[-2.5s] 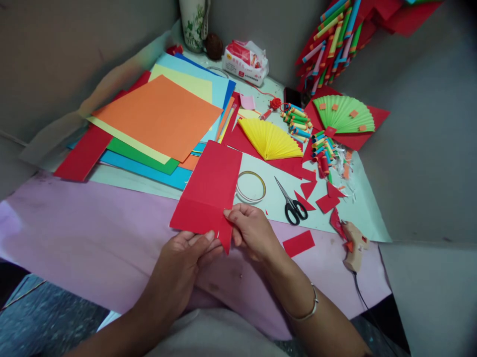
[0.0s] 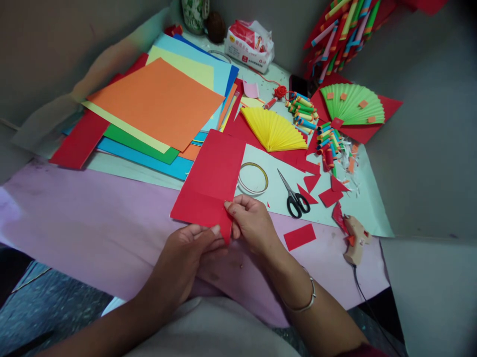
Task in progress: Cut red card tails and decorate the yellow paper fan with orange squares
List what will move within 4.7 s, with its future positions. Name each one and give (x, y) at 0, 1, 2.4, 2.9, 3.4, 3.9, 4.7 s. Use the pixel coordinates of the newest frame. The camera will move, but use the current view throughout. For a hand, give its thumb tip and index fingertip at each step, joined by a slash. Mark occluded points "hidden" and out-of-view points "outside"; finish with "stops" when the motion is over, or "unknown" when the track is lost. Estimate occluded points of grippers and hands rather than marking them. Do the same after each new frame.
left hand: (227, 230)/(224, 237) (227, 224)/(225, 236) (225, 223)/(229, 236) (225, 224)/(222, 240) (223, 223)/(226, 236) (220, 226)/(220, 238) (209, 220)/(212, 221)
right hand: (226, 204)/(229, 212) (225, 202)/(232, 215) (222, 199)/(230, 217) (221, 197)/(228, 218) (218, 200)/(228, 222) (229, 194)/(234, 222) (217, 210)/(223, 222)

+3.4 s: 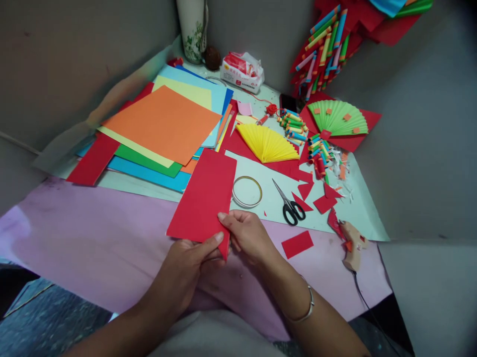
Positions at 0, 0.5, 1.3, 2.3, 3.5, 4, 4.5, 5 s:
red card with pointed tail: (203, 196) (204, 197) (206, 196) (210, 197) (219, 187) (208, 197) (226, 197) (230, 194)
thin white tape roll: (247, 191) (247, 191) (247, 191) (247, 191) (235, 187) (244, 189) (252, 220) (241, 210)
left hand: (223, 232)/(226, 244) (220, 235)/(221, 246) (210, 230)/(212, 231) (215, 203)/(219, 198) (223, 176)/(230, 172) (230, 179)/(228, 192) (228, 209)/(236, 197) (189, 180)/(203, 166)
right hand: (218, 210)/(228, 231) (228, 204)/(233, 231) (217, 220)/(223, 231) (226, 211)/(235, 225) (264, 187)/(269, 181) (262, 176)/(271, 142) (262, 170)/(250, 176) (248, 175)/(240, 178)

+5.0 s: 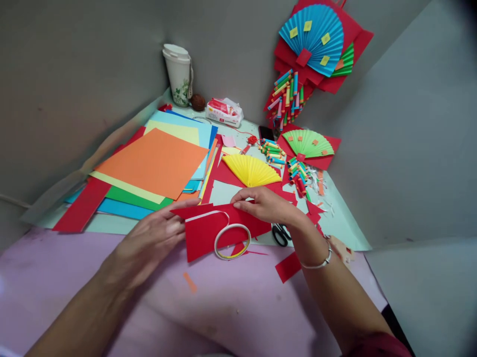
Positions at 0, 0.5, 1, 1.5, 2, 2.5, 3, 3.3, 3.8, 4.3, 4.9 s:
red card with pointed tail: (222, 226) (214, 229) (211, 230) (207, 233) (204, 236) (203, 237) (217, 228) (219, 227) (215, 226) (213, 227) (212, 228)
thin white tape roll: (233, 241) (228, 242) (226, 244) (222, 248) (220, 252) (218, 255) (225, 250) stops
black-handled scissors: (278, 230) (278, 230) (278, 230) (278, 230) (278, 230) (278, 230) (278, 230) (276, 225) (275, 226) (203, 270) (205, 260)
left hand: (184, 220)/(196, 203) (205, 218)/(201, 212) (202, 218)/(195, 220) (203, 224)/(195, 225) (204, 223)/(193, 229) (202, 226)/(193, 233) (205, 221)/(196, 227) (206, 219)/(184, 235) (201, 219)/(187, 226) (200, 218)/(194, 221) (198, 219)/(196, 220)
right hand: (237, 205)/(230, 208) (219, 212)/(220, 208) (216, 214)/(217, 219) (217, 221)/(216, 227) (214, 227)/(213, 234) (210, 229)/(209, 236) (238, 233)/(236, 223) (279, 229)/(277, 220) (285, 236)/(282, 221) (210, 296)/(205, 264) (216, 281)/(214, 258)

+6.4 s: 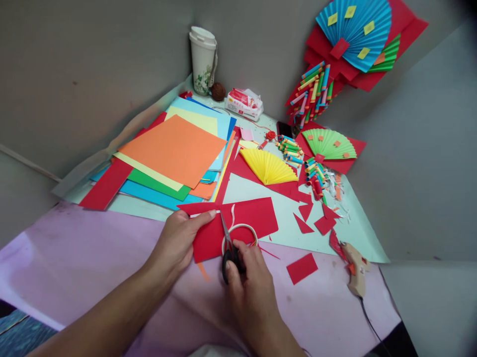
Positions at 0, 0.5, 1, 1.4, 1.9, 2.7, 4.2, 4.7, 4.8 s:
red card with pointed tail: (233, 224) (233, 224) (232, 223) (229, 223) (250, 207) (250, 232) (260, 233) (257, 244) (258, 245)
thin white tape roll: (240, 244) (240, 244) (240, 244) (250, 236) (267, 225) (289, 211) stops
black-handled scissors: (230, 247) (290, 239) (283, 221) (278, 206) stops
left hand: (222, 213)/(217, 211) (223, 213)/(219, 212) (221, 211)/(219, 213) (218, 210)/(215, 211) (244, 194)/(232, 186) (262, 215)/(247, 206) (253, 203)/(244, 213) (252, 195)/(239, 210) (251, 195)/(240, 210)
right hand: (236, 264)/(232, 243) (290, 249)/(292, 237) (267, 232)/(265, 224) (263, 218)/(258, 220) (307, 199)/(308, 186) (268, 218)/(263, 221) (267, 217)/(262, 221) stops

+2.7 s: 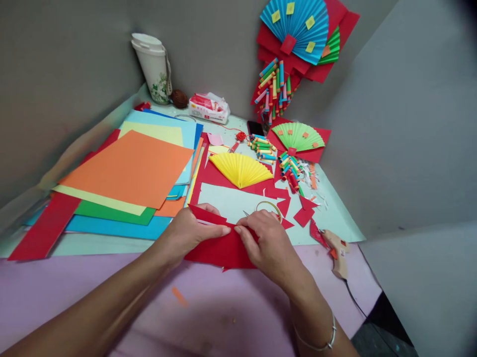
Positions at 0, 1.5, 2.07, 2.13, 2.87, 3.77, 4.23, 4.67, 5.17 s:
red card with pointed tail: (224, 248) (234, 246) (230, 260) (231, 261) (243, 231) (229, 240) (235, 236) (223, 243) (222, 242)
left hand: (233, 227)/(218, 220) (223, 216)/(215, 228) (219, 209)/(208, 227) (218, 209)/(209, 226) (230, 223)/(220, 233) (220, 209)/(220, 214) (208, 203)/(206, 203) (217, 207)/(220, 203) (216, 206)/(219, 201)
right hand: (241, 228)/(237, 232) (240, 227)/(236, 232) (235, 228)/(237, 237) (235, 229)/(236, 236) (255, 200)/(255, 211) (241, 209)/(241, 213) (249, 206)/(252, 214) (238, 212)/(241, 218) (238, 211)/(238, 219)

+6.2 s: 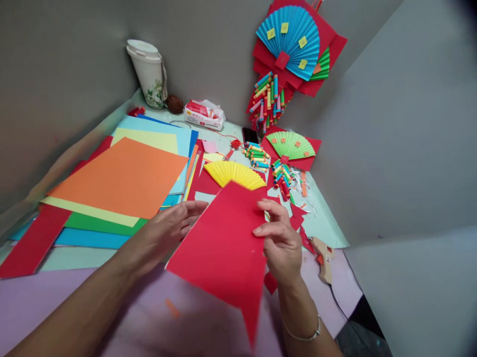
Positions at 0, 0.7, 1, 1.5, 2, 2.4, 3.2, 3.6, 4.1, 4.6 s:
red card with pointed tail: (226, 245) (205, 210) (205, 212) (206, 211) (206, 212) (206, 214) (206, 212) (188, 300) (191, 290) (204, 202)
left hand: (187, 204)/(208, 208) (209, 222)/(215, 213) (209, 219)/(214, 212) (209, 220)/(215, 215) (211, 221)/(216, 218) (212, 223)/(216, 218) (214, 231)/(218, 221) (215, 249)/(218, 248) (214, 247)/(214, 253) (212, 227)/(215, 217)
right hand: (258, 231)/(252, 238) (225, 231)/(229, 240) (226, 231)/(228, 239) (225, 232)/(226, 235) (222, 232)/(224, 238) (222, 231)/(224, 238) (223, 231)/(222, 236) (236, 235)/(229, 233) (243, 236)/(235, 237) (226, 233)/(225, 243)

